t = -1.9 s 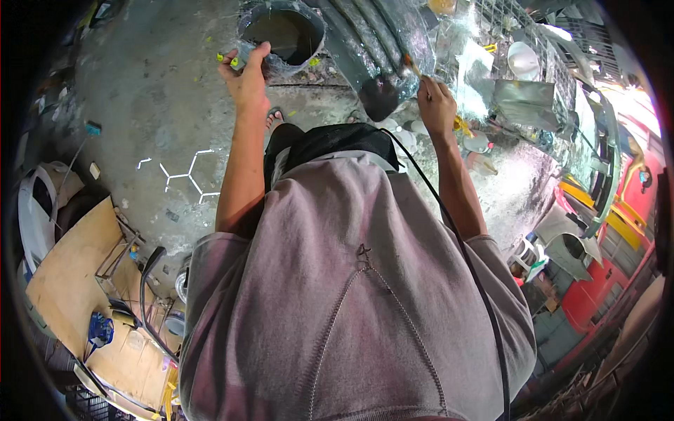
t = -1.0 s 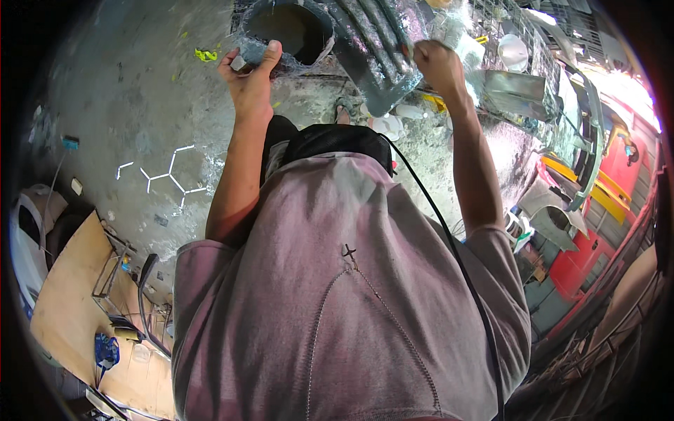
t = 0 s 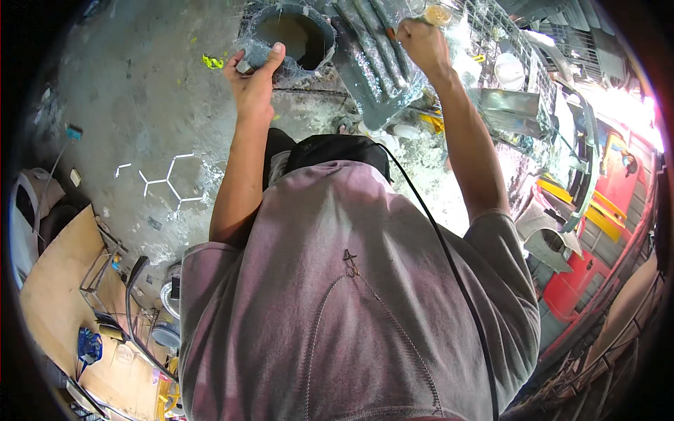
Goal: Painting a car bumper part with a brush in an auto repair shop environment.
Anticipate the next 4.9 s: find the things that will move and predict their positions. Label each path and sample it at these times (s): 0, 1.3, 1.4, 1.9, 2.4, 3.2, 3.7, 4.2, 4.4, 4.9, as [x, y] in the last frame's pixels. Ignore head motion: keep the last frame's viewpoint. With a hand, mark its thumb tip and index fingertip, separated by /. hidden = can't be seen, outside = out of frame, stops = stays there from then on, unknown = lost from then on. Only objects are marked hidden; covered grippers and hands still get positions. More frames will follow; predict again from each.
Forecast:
gray plastic resin pot: [288, 41] [284, 40] [285, 40] [282, 40] [281, 41] [281, 40] [276, 39] [254, 39] [245, 40] [245, 37]
paintbrush with orange bristles: [396, 35] [416, 83] [427, 83] [425, 107] [413, 77] [312, 34] [389, 42] [399, 68] [395, 93] [384, 87]
left hand: [279, 47]/[243, 51] [269, 47]/[235, 56] [270, 46]/[235, 55] [270, 48]/[233, 56] [269, 46]/[233, 56] [272, 49]/[238, 54] [261, 50]/[228, 55] [232, 48]/[213, 49] [218, 47]/[212, 50] [216, 42]/[213, 50]
right hand: [402, 31]/[403, 29] [430, 94]/[431, 87] [437, 96]/[437, 89] [421, 120]/[422, 109] [423, 101]/[421, 90] [321, 41]/[318, 35] [405, 55]/[400, 52] [410, 87]/[408, 83] [402, 108]/[405, 101] [382, 114]/[384, 101]

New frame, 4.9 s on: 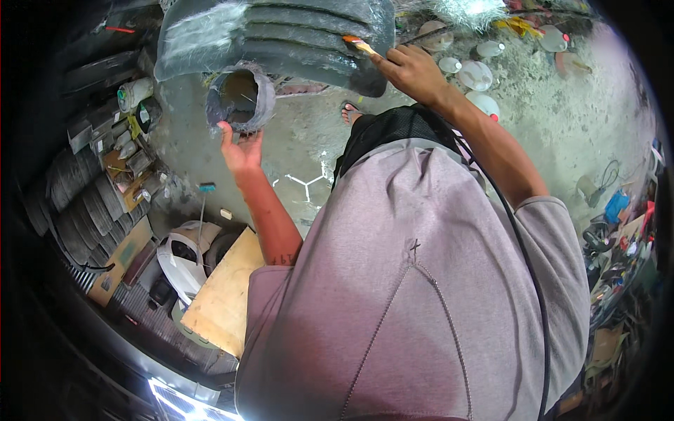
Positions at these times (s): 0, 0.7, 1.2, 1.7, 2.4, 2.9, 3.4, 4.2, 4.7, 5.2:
gray plastic resin pot: [240, 97] [240, 98] [240, 96] [239, 97] [242, 94] [253, 87] stops
paintbrush with orange bristles: [363, 46] [360, 42] [366, 46] [402, 27] [395, 29] [423, 32] [420, 23] outside [371, 25] [365, 34]
left hand: [218, 124]/[232, 117] [217, 123]/[233, 116] [217, 124]/[232, 116] [217, 124]/[230, 118] [220, 121]/[231, 115] [243, 109]/[241, 116] [248, 104]/[245, 113] stops
right hand: [387, 70]/[376, 58] [391, 57]/[384, 44] [382, 70]/[378, 59] [422, 35]/[419, 29] [412, 23]/[412, 22] [435, 27]/[437, 27] [436, 20]/[438, 20] outside [365, 14]/[365, 11] [358, 20]/[361, 15]

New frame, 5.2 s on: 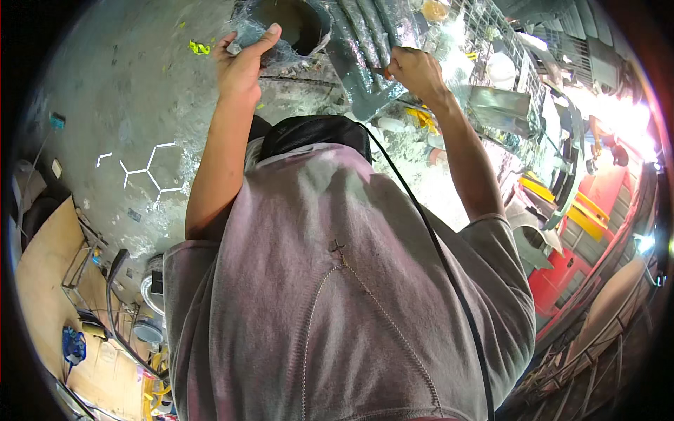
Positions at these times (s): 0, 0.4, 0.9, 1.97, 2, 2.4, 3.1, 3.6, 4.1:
paintbrush with orange bristles: [385, 72] [391, 59] [400, 26] [407, 75] [412, 74] [385, 9] [416, 63] outside [347, 7]
right hand: [396, 62]/[397, 60] [398, 50]/[399, 51] [416, 24]/[413, 21] [428, 76]/[425, 70] [432, 77]/[429, 71] [402, 2]/outside [434, 60]/[430, 55] outside [375, 8]/[371, 7]

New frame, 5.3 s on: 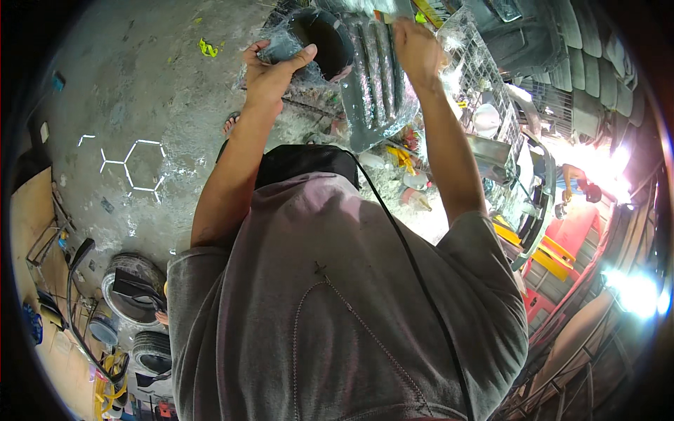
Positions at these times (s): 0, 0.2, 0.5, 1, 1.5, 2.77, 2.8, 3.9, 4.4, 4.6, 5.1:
gray plastic resin pot: [312, 46] [317, 46] [314, 47] [314, 48] [312, 47] [279, 133] [281, 131] [332, 110] [299, 93] [298, 92] [290, 96]
paintbrush with orange bristles: [389, 19] [391, 78] [399, 121] [390, 21] [401, 141] [403, 117] [406, 119] [404, 123] [409, 114] [398, 111] [392, 112]
left hand: [315, 50]/[272, 43] [316, 51]/[273, 44] [317, 51]/[272, 44] [322, 51]/[279, 42] [313, 53]/[271, 46] [261, 160]/[250, 118] [263, 159]/[252, 116] [321, 117]/[295, 90] [285, 102]/[268, 82] [284, 100]/[265, 82] [279, 102]/[258, 84]
right hand: [399, 31]/[399, 28] [404, 98]/[398, 90] [412, 124]/[409, 119] [404, 25]/[399, 22] [408, 161]/[404, 151] [409, 128]/[407, 124] [412, 130]/[410, 125] [418, 134]/[414, 126] [416, 127]/[414, 122] [406, 122]/[407, 117] [387, 130]/[392, 124]

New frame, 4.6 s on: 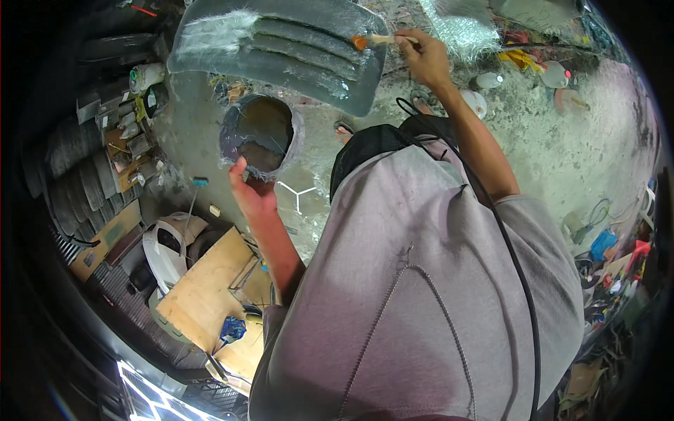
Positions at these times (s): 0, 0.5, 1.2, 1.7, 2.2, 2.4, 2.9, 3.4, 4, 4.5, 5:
gray plastic resin pot: [261, 135] [261, 140] [263, 143] [261, 147] [237, 164] [227, 173] [208, 187] [185, 148] [182, 91] [139, 102] [139, 64]
paintbrush with orange bristles: [379, 39] [361, 54] [386, 28] outside [406, 62] [413, 47] [319, 12] [181, 105] [258, 36] [326, 21] [313, 26]
left hand: [239, 162]/[243, 148] [240, 164]/[243, 151] [242, 166]/[244, 154] [240, 172]/[243, 159] [222, 192]/[225, 179] [215, 200]/[218, 188] [197, 210]/[201, 199] [170, 168]/[173, 153] [162, 107]/[169, 93] [122, 114]/[132, 104] [121, 77]/[133, 68]
right hand: [399, 40]/[399, 33] [379, 70]/[375, 61] [402, 45]/[402, 37] [402, 1]/outside [422, 75]/[417, 66] [425, 39]/[424, 34] [315, 8]/[322, 2] [198, 101]/[191, 92] [267, 40]/[273, 35] [325, 24]/[332, 21] [308, 32]/[309, 26]

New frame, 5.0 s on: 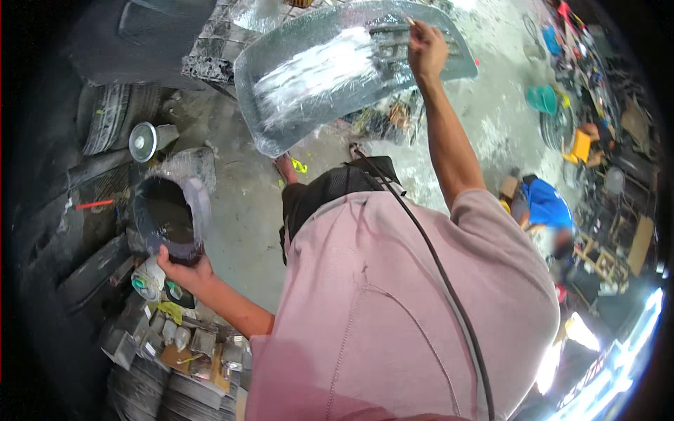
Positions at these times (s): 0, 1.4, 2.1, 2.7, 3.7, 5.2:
gray plastic resin pot: [172, 216] [166, 216] [217, 176] [212, 173] [217, 186] [223, 174]
paintbrush with orange bristles: [414, 27] [398, 16] [329, 71] [296, 107] [386, 51] [275, 112]
left hand: [160, 247]/[165, 231] [150, 247]/[154, 231] [193, 212]/[189, 192] [190, 199]/[183, 186] [196, 223]/[190, 202] [214, 202]/[194, 200]
right hand: [410, 35]/[408, 30] [416, 10]/[416, 10] [373, 59]/[365, 50] [326, 97]/[320, 95] [416, 49]/[408, 45] [313, 94]/[303, 87]

